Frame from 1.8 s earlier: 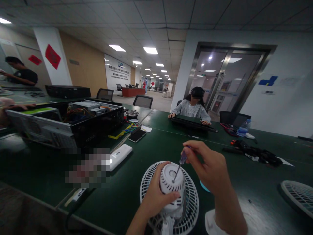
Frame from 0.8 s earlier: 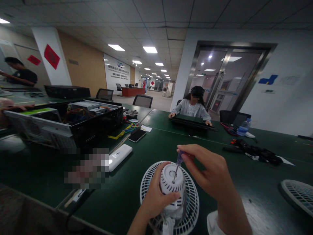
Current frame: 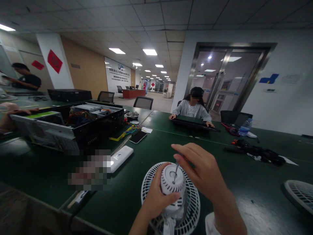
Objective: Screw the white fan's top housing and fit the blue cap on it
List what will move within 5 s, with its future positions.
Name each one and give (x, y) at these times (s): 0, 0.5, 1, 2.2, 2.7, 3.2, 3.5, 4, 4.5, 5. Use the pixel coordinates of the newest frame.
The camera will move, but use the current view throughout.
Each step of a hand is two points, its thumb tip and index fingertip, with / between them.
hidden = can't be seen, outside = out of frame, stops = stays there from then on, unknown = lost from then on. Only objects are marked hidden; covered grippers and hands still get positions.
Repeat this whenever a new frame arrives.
right hand: (178, 156)/(173, 150) (180, 157)/(172, 146) (182, 157)/(172, 145) (181, 158)/(173, 149) (179, 158)/(176, 153) (181, 157)/(175, 152) (179, 156)/(175, 153) (176, 156)/(176, 158) (176, 157)/(174, 157) (176, 157)/(172, 152)

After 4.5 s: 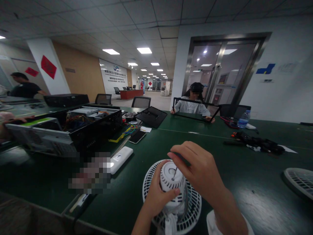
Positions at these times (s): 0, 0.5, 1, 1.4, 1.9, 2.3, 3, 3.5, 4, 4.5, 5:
right hand: (172, 153)/(170, 153) (171, 154)/(168, 148) (173, 154)/(169, 148) (175, 154)/(173, 152) (174, 155)/(173, 154) (176, 159)/(168, 148) (176, 160)/(167, 147) (175, 159)/(167, 147) (176, 158)/(168, 147) (178, 155)/(172, 150) (178, 156)/(175, 150)

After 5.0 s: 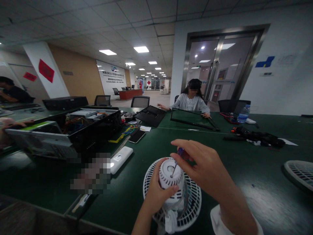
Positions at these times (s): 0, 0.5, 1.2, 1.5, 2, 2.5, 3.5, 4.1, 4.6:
right hand: (174, 153)/(171, 147) (180, 154)/(169, 142) (172, 152)/(167, 145) (173, 153)/(165, 142) (174, 153)/(165, 142) (173, 152)/(167, 145) (170, 155)/(169, 150) (168, 153)/(166, 145) (171, 152)/(166, 143)

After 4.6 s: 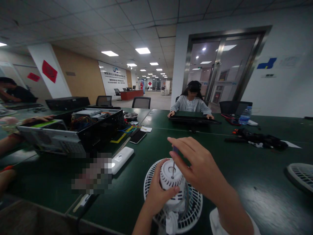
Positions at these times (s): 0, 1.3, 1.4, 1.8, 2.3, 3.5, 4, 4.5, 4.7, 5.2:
right hand: (173, 153)/(168, 143) (172, 158)/(165, 150) (171, 156)/(168, 151) (172, 154)/(167, 140) (172, 154)/(170, 150) (177, 152)/(169, 137) (176, 153)/(168, 143) (174, 158)/(164, 148) (172, 156)/(167, 148) (178, 154)/(169, 146)

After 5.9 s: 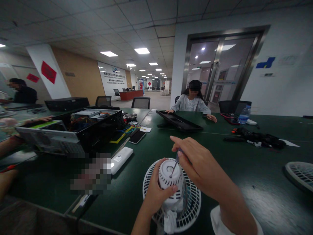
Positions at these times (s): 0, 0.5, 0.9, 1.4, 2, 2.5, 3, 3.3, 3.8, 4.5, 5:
right hand: (179, 151)/(169, 141) (173, 150)/(164, 139) (170, 154)/(167, 149) (170, 155)/(168, 150) (171, 154)/(168, 148) (169, 157)/(166, 149) (170, 156)/(170, 153) (168, 153)/(170, 151) (171, 153)/(167, 145) (172, 153)/(169, 148) (174, 153)/(167, 145)

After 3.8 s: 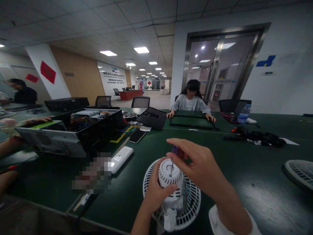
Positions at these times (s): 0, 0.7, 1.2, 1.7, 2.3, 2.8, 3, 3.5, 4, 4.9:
right hand: (171, 152)/(167, 144) (172, 151)/(169, 147) (174, 152)/(167, 144) (178, 152)/(166, 140) (175, 150)/(168, 141) (173, 152)/(168, 144) (173, 153)/(166, 147) (173, 152)/(165, 147) (171, 156)/(165, 149) (172, 151)/(160, 138)

